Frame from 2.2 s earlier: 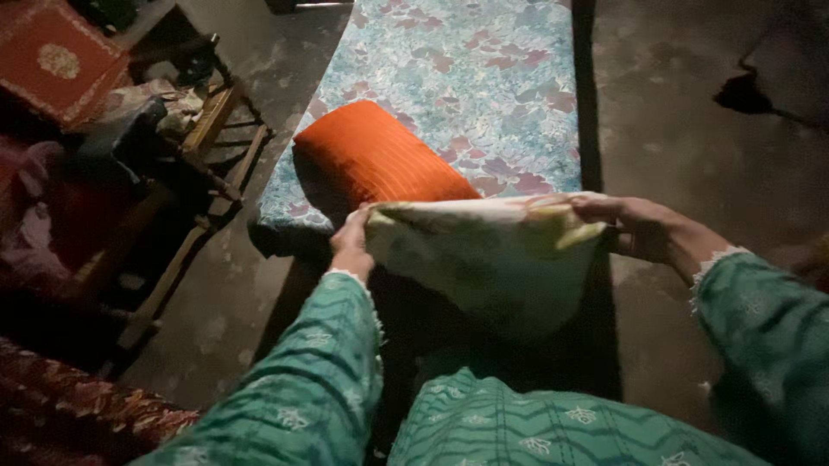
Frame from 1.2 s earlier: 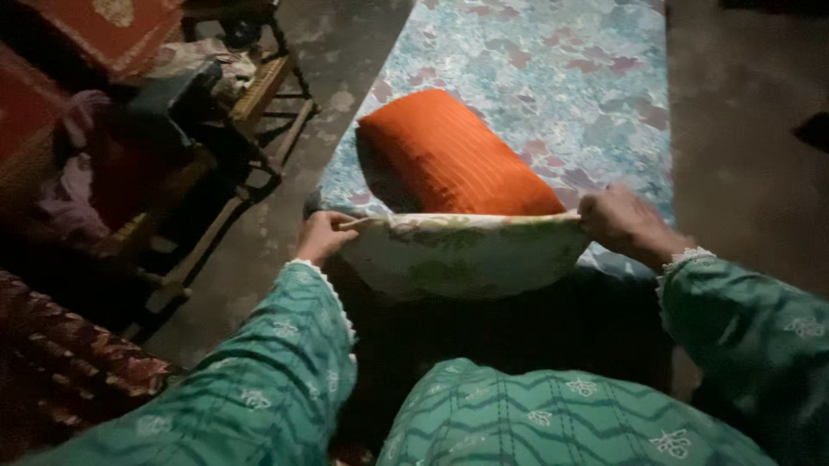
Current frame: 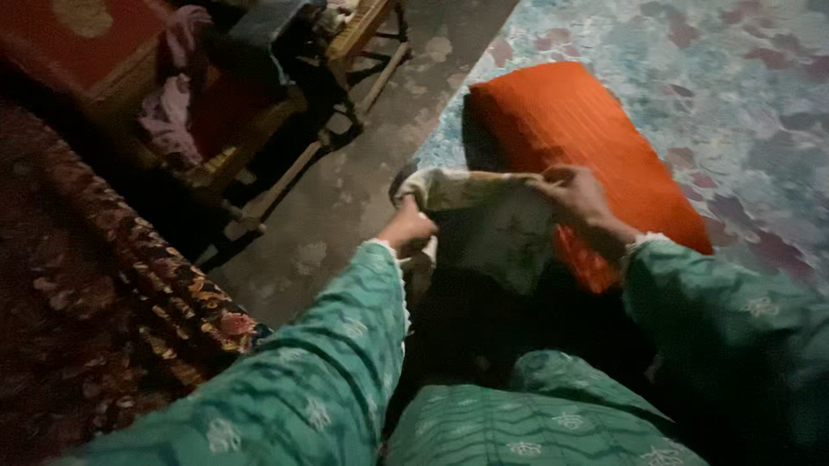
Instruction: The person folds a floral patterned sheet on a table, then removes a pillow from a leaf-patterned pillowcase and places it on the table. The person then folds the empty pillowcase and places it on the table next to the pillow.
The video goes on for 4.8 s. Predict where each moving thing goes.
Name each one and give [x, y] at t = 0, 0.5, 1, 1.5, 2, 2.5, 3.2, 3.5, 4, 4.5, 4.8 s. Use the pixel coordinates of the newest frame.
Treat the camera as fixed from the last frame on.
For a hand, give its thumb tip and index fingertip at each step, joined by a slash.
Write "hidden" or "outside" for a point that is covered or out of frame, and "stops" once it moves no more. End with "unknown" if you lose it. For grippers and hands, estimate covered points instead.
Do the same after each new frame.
white leaf-patterned pillowcase: [482, 223] [465, 228] [455, 184] [374, 165] [332, 184] [346, 149] [370, 71] [390, 39] outside [381, 7] [368, 4]
left hand: [433, 225]/[407, 189] [430, 178]/[392, 160] [348, 182]/[362, 146] [285, 146]/[269, 121] [273, 107]/[251, 114] [277, 69]/[288, 64] [302, 46]/[305, 67] outside/[322, 21] outside outside outside
right hand: [534, 184]/[540, 185] [457, 167]/[451, 168] [493, 138]/[489, 118] [362, 106]/[365, 108] [255, 121]/[253, 120] [280, 68]/[287, 48] outside outside outside outside outside

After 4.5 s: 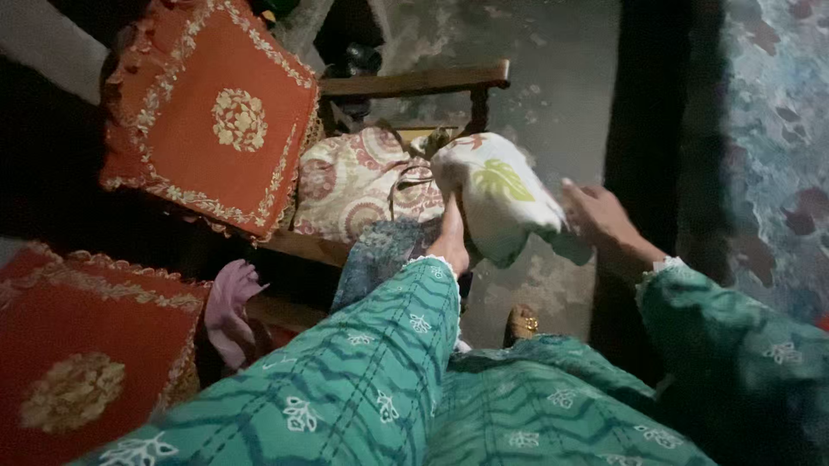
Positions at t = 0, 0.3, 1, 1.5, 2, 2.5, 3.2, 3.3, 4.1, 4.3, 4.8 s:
white leaf-patterned pillowcase: [505, 197] [496, 207] [378, 176] stops
blue floral pillowcase: [382, 252] [382, 252] [419, 287] [426, 281] [487, 288] [691, 399] outside outside outside stops
left hand: [457, 186]/[490, 191] [466, 182]/[482, 197] [355, 266]/[364, 273] [380, 297]/[390, 301] [433, 291]/[422, 298] [659, 368]/[650, 371] outside outside outside outside outside
right hand: [559, 187]/[560, 214] [511, 187]/[488, 200] [398, 229]/[392, 235] [422, 283]/[429, 284] [478, 290]/[477, 290] outside outside outside outside outside outside

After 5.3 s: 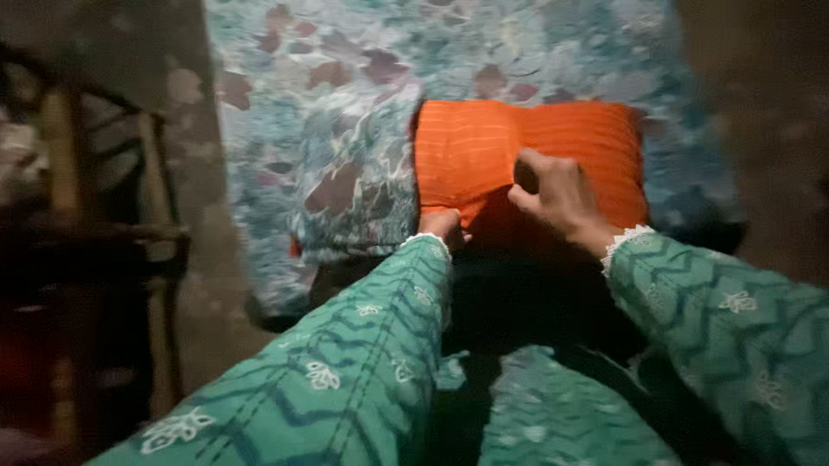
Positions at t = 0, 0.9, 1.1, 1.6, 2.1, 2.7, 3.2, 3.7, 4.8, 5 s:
blue floral pillowcase: [359, 179] [466, 178] [461, 189] [455, 196] [374, 197] [321, 200] [334, 216] [336, 225] [341, 220] [340, 219]
orange striped pillow: [531, 175] [673, 133] [671, 135] [433, 192] stops
left hand: [459, 220]/[459, 217] [510, 175]/[497, 201] [461, 202]/[430, 211] [428, 214]/[396, 230] [305, 194]/[296, 192] [295, 262]/[283, 263] [290, 289]/[282, 294] [305, 299]/[286, 299] [346, 287]/[322, 266] [354, 288]/[328, 262]
right hand: [512, 187]/[523, 170] [578, 207]/[587, 191] [541, 210]/[560, 195] [494, 211]/[517, 193] [373, 188]/[380, 168] [344, 229]/[362, 230] [381, 268]/[391, 273] [359, 275]/[376, 248] [391, 272]/[391, 242] [396, 274]/[396, 252]

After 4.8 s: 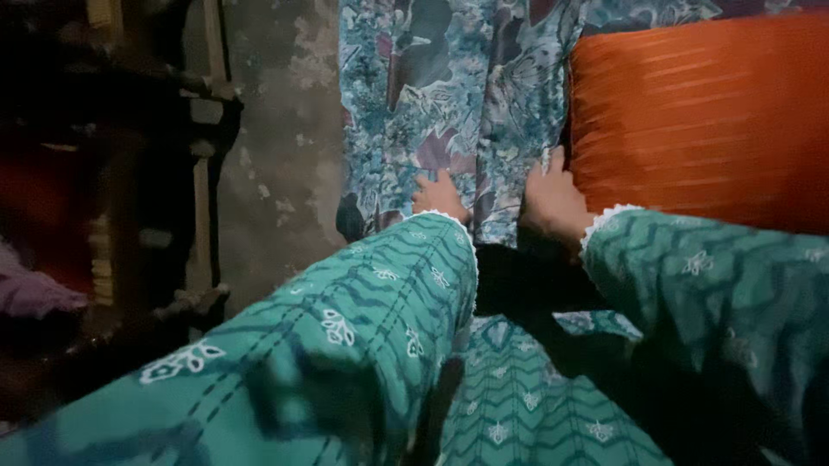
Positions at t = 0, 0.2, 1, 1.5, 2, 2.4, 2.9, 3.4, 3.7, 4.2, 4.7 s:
blue floral pillowcase: [469, 123] [469, 121] [481, 115] [470, 122] [528, 64] [518, 109] [510, 119] [468, 131] [461, 126] [452, 123] [445, 119]
left hand: [467, 216]/[440, 180] [477, 219]/[450, 178] [369, 173]/[377, 164] [432, 129]/[433, 140] [543, 205]/[515, 171] [475, 190]/[471, 192] [449, 162]/[426, 158] [380, 195]/[363, 193] [391, 168]/[363, 164] [370, 151]/[346, 144] [521, 212]/[492, 174]
right hand: [533, 212]/[542, 173] [540, 217]/[544, 187] [513, 198]/[536, 188] [440, 23]/[432, 60] [560, 85]/[615, 7] [552, 155]/[558, 109] [537, 179]/[540, 136] [480, 167]/[492, 119] [460, 155]/[483, 130] [530, 172]/[548, 158] [547, 182]/[546, 168]

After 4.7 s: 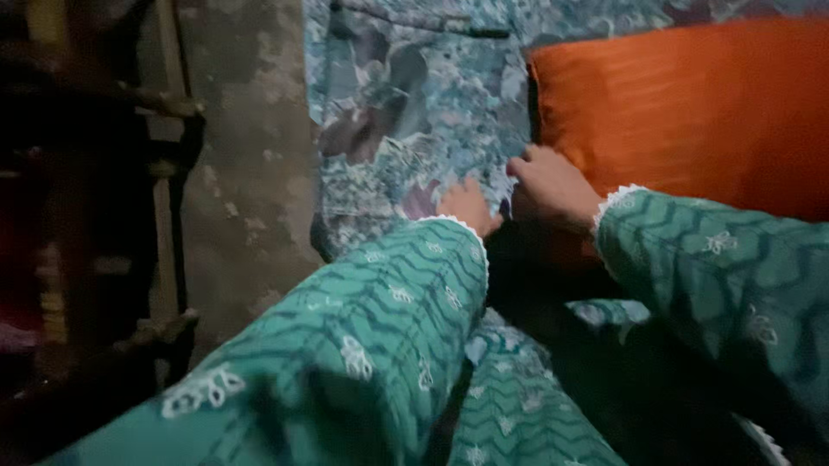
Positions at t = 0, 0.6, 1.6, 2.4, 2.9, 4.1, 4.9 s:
blue floral pillowcase: [417, 129] [419, 130] [470, 146] [501, 147] [484, 146] [444, 144] [501, 152]
orange striped pillow: [693, 123] [731, 115] outside outside outside outside outside
left hand: [499, 218]/[467, 182] [500, 198]/[471, 203] [553, 183]/[538, 199] [556, 148]/[556, 127] [529, 182]/[511, 168] [512, 224]/[510, 219] [617, 211]/[594, 195]
right hand: [522, 188]/[520, 173] [581, 147]/[574, 133] [653, 171]/[640, 151] [641, 183]/[607, 153] [615, 116]/[599, 90] [679, 247]/[668, 153] [661, 223]/[634, 156]

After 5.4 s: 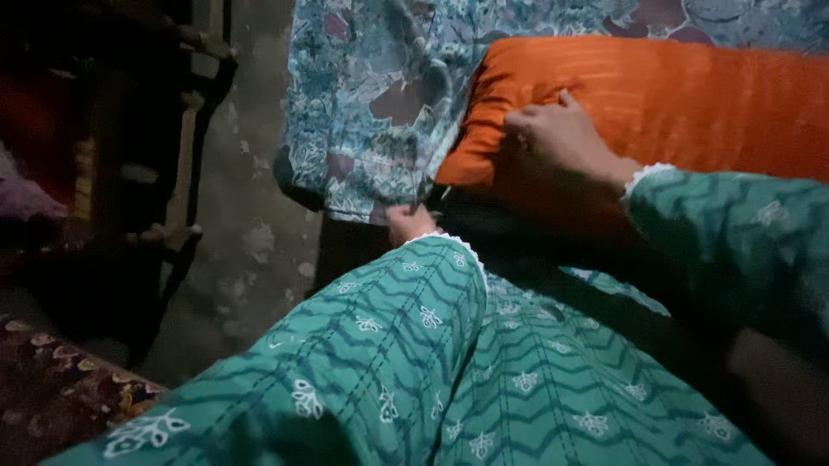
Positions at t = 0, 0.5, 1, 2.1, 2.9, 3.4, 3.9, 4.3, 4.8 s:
blue floral pillowcase: [395, 114] [396, 111] [413, 109] [400, 47] [423, 25] [468, 19] [447, 14] [451, 17] [464, 29]
orange striped pillow: [654, 123] [660, 110] [691, 121] [669, 109] [732, 81] [737, 95] [679, 138] [744, 124] [727, 123]
left hand: [418, 209]/[409, 212] [440, 166]/[435, 162] [511, 157]/[504, 154] [467, 72]/[451, 71] [518, 30]/[501, 29] [596, 22]/[580, 33] [555, 57]/[530, 52] [556, 65]/[549, 52] [594, 46]/[582, 24]
right hand: [520, 145]/[509, 125] [519, 133]/[520, 116] [517, 182]/[508, 137] [544, 63]/[577, 45] [563, 68]/[566, 48] [591, 62]/[582, 68] [589, 70]/[614, 66] [595, 70]/[610, 65] [610, 50]/[622, 39]

